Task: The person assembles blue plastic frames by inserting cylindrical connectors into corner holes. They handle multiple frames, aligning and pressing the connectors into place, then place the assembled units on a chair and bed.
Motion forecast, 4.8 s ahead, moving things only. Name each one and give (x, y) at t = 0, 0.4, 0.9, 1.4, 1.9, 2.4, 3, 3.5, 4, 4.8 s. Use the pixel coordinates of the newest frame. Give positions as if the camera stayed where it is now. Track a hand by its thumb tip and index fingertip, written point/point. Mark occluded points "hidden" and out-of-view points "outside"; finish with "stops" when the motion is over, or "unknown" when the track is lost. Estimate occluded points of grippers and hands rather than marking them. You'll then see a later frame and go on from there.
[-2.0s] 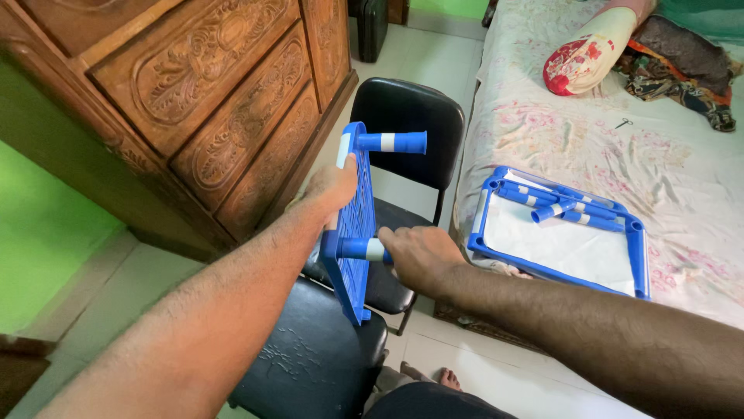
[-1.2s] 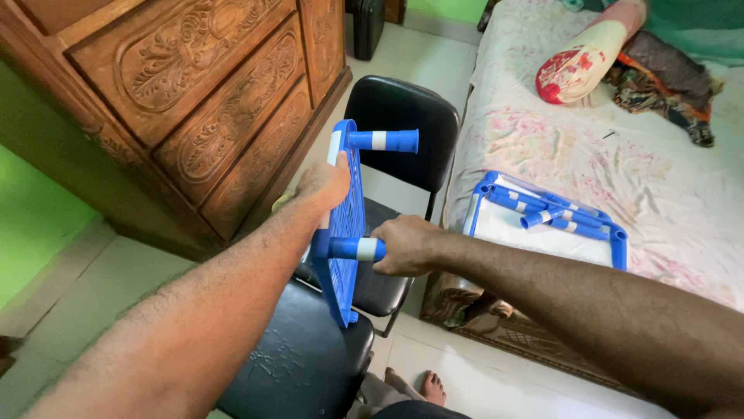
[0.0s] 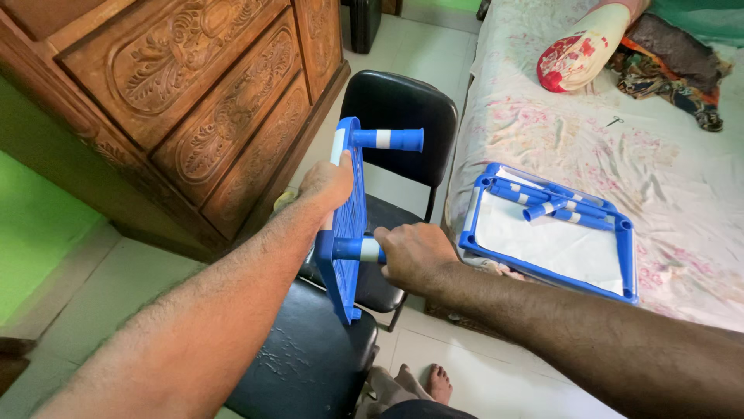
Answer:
blue tube leg with white tape: (369, 249) (364, 250) (352, 253) (349, 245) (359, 248) (366, 246) (362, 249) (356, 249) (371, 252) (381, 248)
left hand: (345, 153)/(333, 181) (338, 155)/(325, 181) (332, 155)/(318, 182) (321, 153)/(313, 178) (326, 153)/(313, 179) (332, 152)/(323, 179) (333, 152)/(327, 180) (328, 153)/(316, 178) (332, 153)/(322, 180) (341, 153)/(330, 181)
right hand: (390, 267)/(390, 249) (382, 269)/(375, 253) (366, 277)/(378, 261) (374, 262)/(375, 252) (379, 270)/(384, 266) (381, 265)/(386, 246) (382, 269)/(384, 252) (377, 272)/(377, 260) (363, 196)/(356, 232) (460, 196)/(421, 204)

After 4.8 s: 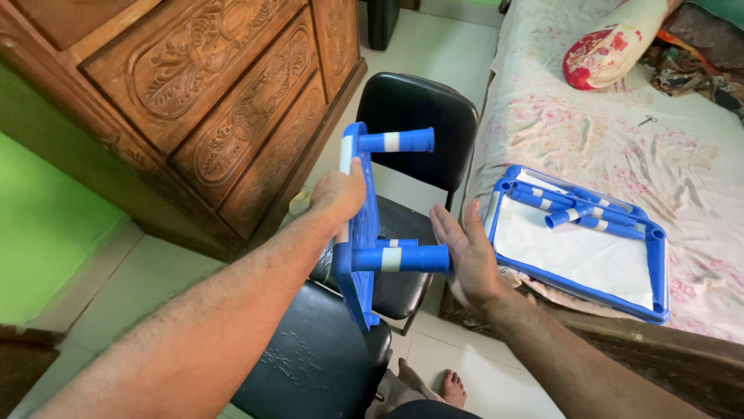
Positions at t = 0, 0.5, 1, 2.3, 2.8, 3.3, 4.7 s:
blue slotted plastic rack tray: (362, 227) (356, 225) (358, 226) (347, 232) (344, 227) stops
blue tube leg with white tape: (398, 258) (383, 258) (389, 256) (363, 266) (360, 262) stops
left hand: (358, 159)/(346, 186) (351, 156)/(339, 183) (351, 157)/(339, 183) (337, 164)/(322, 188) (334, 161)/(322, 187) (328, 163)/(317, 192) (343, 161)/(330, 188)
right hand: (482, 208)/(440, 213) (461, 210)/(421, 209) (495, 198)/(455, 197) (406, 223)/(397, 210) (367, 287)/(370, 252) (367, 281)/(365, 256) (374, 280)/(383, 267)

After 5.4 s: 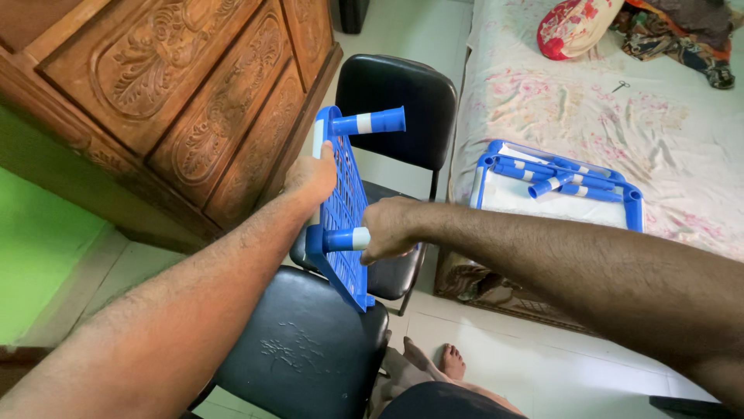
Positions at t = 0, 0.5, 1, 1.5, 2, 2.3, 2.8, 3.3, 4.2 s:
blue slotted plastic rack tray: (339, 209) (335, 209) (271, 234) (247, 227) (280, 217) (305, 204) (312, 198) (315, 195) (172, 220)
blue tube leg with white tape: (356, 239) (349, 238) (189, 274) (193, 263) (204, 252) (235, 235) (265, 231) (279, 245) (145, 299)
blue tube leg with white tape: (550, 184) (550, 184) (550, 184) (550, 184) (550, 184) (550, 184) (536, 197) (531, 203) (393, 259)
left hand: (329, 141)/(315, 170) (317, 173)/(320, 172) (163, 217)/(194, 217) (144, 204)/(162, 203) (186, 186)/(200, 195) (226, 167)/(231, 181) (256, 158)/(245, 174) (261, 165)/(248, 171) (122, 145)/(129, 151)
right hand: (368, 266)/(385, 253) (447, 213)/(444, 235) (473, 288)/(466, 307) (464, 283)/(460, 298) (510, 231)/(504, 241) (517, 214)/(516, 222) (522, 210)/(523, 218) (517, 220)/(522, 234) (372, 252)/(373, 255)

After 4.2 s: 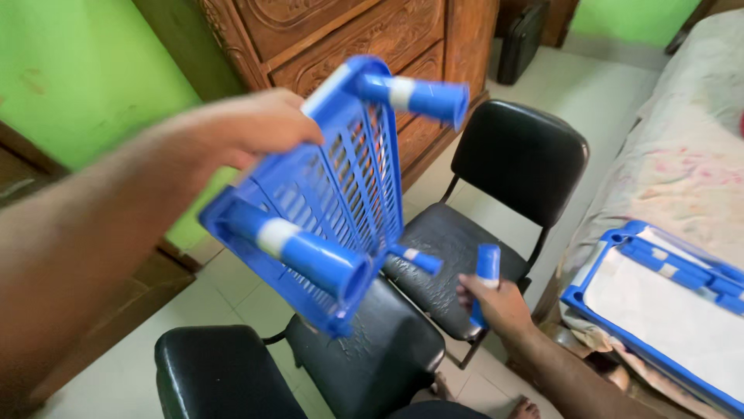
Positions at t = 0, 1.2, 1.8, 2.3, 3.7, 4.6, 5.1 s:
blue slotted plastic rack tray: (325, 198) (398, 311) (422, 283) (418, 282) (340, 276) (377, 280) (383, 282)
blue tube leg with white tape: (293, 247) hidden hidden hidden (413, 180) (445, 206) (449, 190)
blue tube leg with white tape: (486, 279) hidden hidden hidden (478, 318) (463, 351) (465, 322)
left hand: (315, 139)/(315, 144) (529, 383)/(497, 334) (345, 344)/(377, 276) (322, 317)/(352, 258) (330, 259)/(326, 253) (350, 302)/(345, 287) (367, 268)/(367, 266)
right hand: (465, 278)/(465, 283) (544, 283)/(517, 283) (611, 264)/(573, 248) (604, 253)/(573, 243) (481, 290)/(490, 308) (456, 351)/(466, 364) (441, 326)/(449, 333)

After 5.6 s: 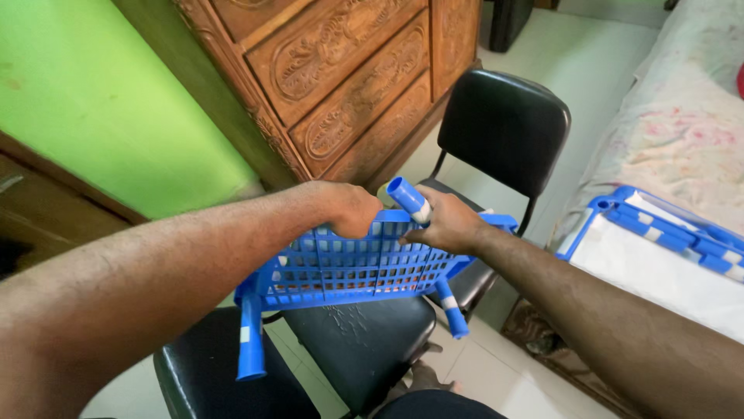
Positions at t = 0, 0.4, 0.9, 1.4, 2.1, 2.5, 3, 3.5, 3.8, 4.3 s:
blue slotted plastic rack tray: (360, 262) (327, 251) (311, 211) (332, 242) (349, 240) (348, 241) (350, 244) (345, 245) stops
blue tube leg with white tape: (447, 195) (457, 224) (477, 282) (432, 298) (407, 279) (406, 279) (400, 280) (393, 282) stops
blue tube leg with white tape: (416, 206) (395, 183) (432, 168) (438, 225) (439, 259) (421, 243) (426, 242) (421, 242) (417, 238) (432, 246)
left hand: (365, 235)/(362, 229) (343, 210)/(346, 214) (225, 120)/(287, 150) (312, 213)/(329, 216) (363, 216)/(370, 212) (358, 213)/(372, 212) (365, 220)/(378, 212) (369, 217)/(375, 211) (365, 216)/(375, 208) (359, 204)/(372, 201)
right hand: (401, 242)/(401, 195) (389, 207)/(390, 185) (420, 193)/(420, 173) (427, 242)/(433, 224) (435, 266)/(442, 254) (417, 255)/(433, 235) (418, 257)/(441, 241) (418, 253)/(433, 249) (417, 253)/(432, 247) (454, 247)/(424, 255)

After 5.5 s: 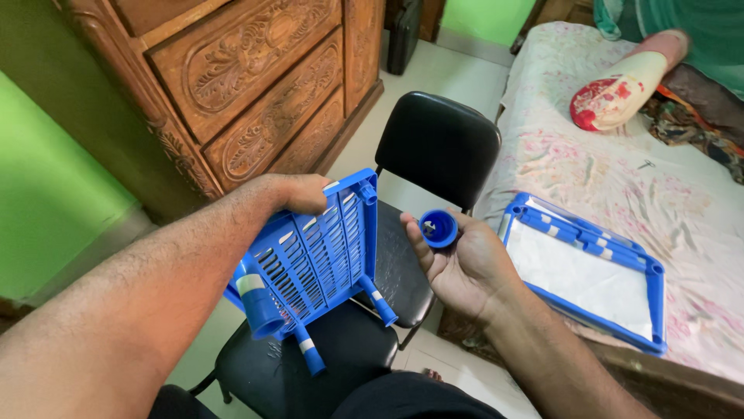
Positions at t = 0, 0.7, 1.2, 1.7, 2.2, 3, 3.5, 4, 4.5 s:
blue tube leg with white tape: (378, 299) (390, 290) (391, 288) (385, 289) stops
blue tube leg with white tape: (437, 228) (451, 201) (475, 183) (435, 241) (402, 232) (399, 233) (403, 237) (401, 228) (399, 227)
left hand: (328, 212)/(339, 209) (341, 217)/(350, 214) (342, 220)/(352, 218) (342, 220)/(353, 213) (334, 220)/(349, 217) (337, 221)/(352, 218) (344, 229)/(362, 218) (339, 220)/(354, 216) (343, 216)/(354, 214)
right hand: (442, 210)/(424, 216) (438, 224)/(433, 189) (453, 205)/(456, 166) (438, 254)/(433, 229) (400, 242)/(407, 229) (405, 237)/(409, 225) (402, 234)/(393, 228) (401, 240)/(412, 234) (409, 228)/(400, 240)

